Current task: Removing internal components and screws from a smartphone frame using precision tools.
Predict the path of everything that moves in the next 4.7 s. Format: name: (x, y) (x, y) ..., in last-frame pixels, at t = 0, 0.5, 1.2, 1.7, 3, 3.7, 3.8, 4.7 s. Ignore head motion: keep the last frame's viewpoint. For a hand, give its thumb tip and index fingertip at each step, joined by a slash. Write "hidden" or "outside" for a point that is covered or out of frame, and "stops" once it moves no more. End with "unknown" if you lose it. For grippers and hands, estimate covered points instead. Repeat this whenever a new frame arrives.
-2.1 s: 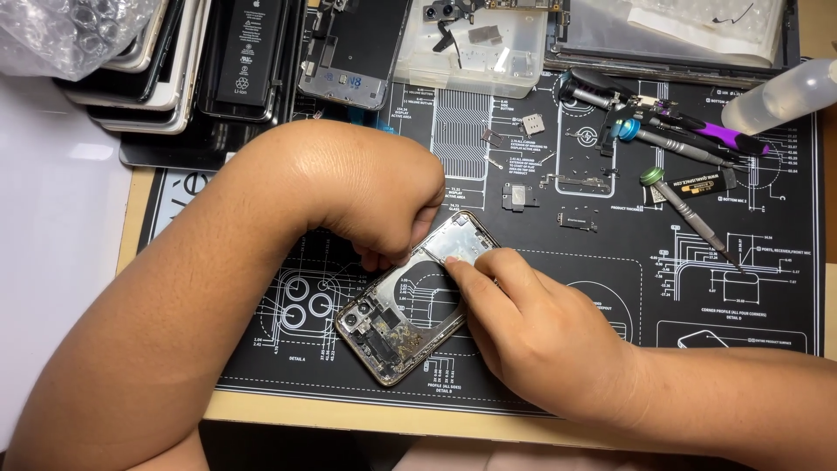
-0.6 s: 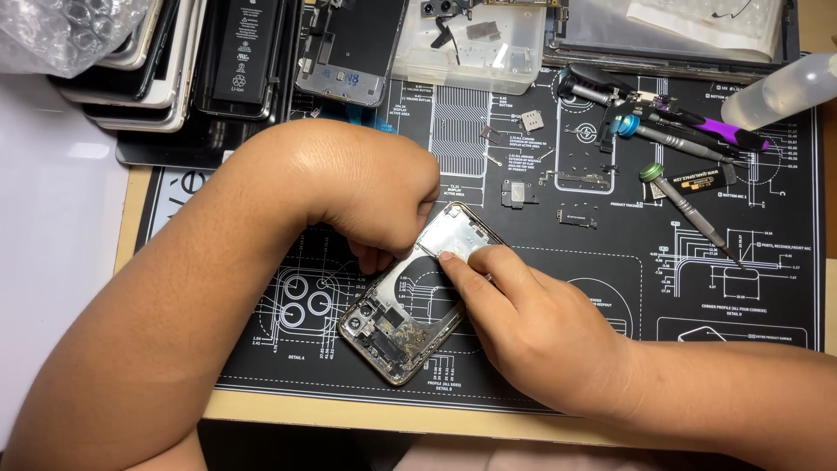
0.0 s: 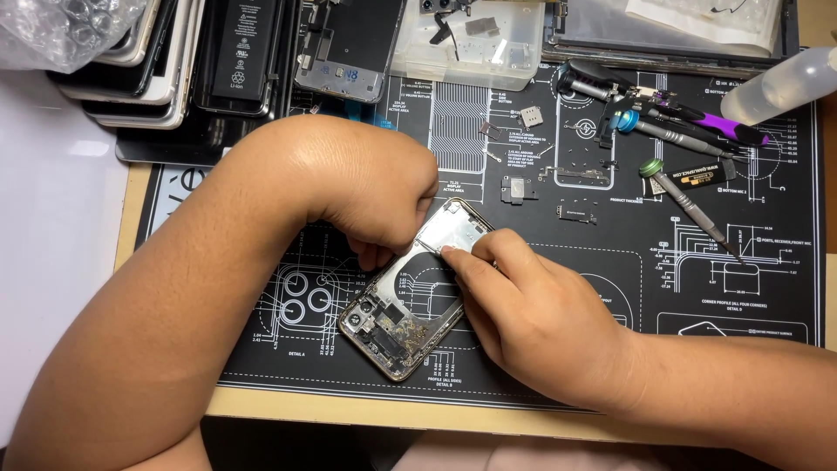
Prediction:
left hand: (391, 229)/(384, 263) (397, 228)/(384, 263) (397, 240)/(395, 253) (394, 236)/(395, 255) (395, 237)/(393, 256) (412, 236)/(400, 244) (404, 238)/(399, 250) (407, 244)/(404, 248)

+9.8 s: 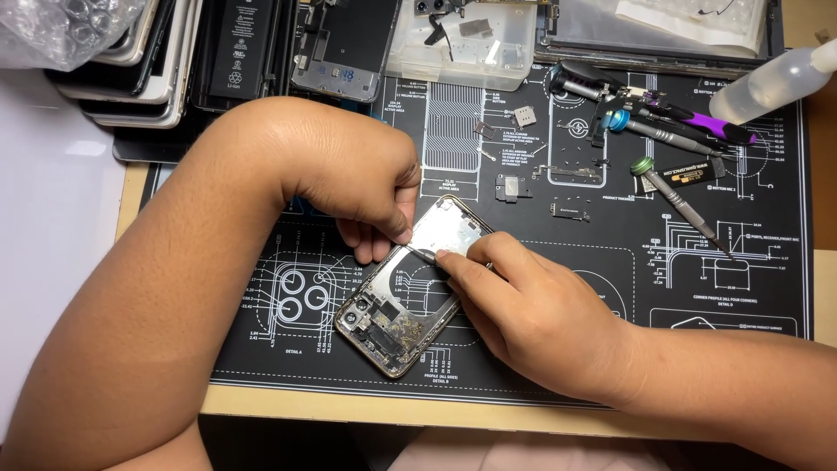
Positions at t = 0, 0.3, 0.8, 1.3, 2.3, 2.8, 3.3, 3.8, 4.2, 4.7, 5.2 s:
thin silver precision screwdriver: (432, 259) (431, 262) (431, 263) (427, 262) (428, 262) (427, 263) (436, 257) (452, 240) (453, 235) (464, 230) (439, 269)
left hand: (400, 234)/(392, 255) (404, 236)/(394, 254) (405, 238)/(392, 255) (404, 242)/(392, 254) (401, 235)/(391, 255) (402, 238)/(389, 254) (405, 238)/(393, 250) (401, 226)/(397, 240) (406, 224)/(406, 230) stops
right hand: (465, 286)/(447, 254) (462, 289)/(444, 254) (460, 290)/(442, 255) (459, 288)/(441, 256) (455, 291)/(439, 255) (451, 292)/(437, 259) (463, 288)/(448, 254) (471, 264)/(455, 233) (475, 257)/(457, 231) (484, 247)/(464, 219) (450, 265)/(434, 238)

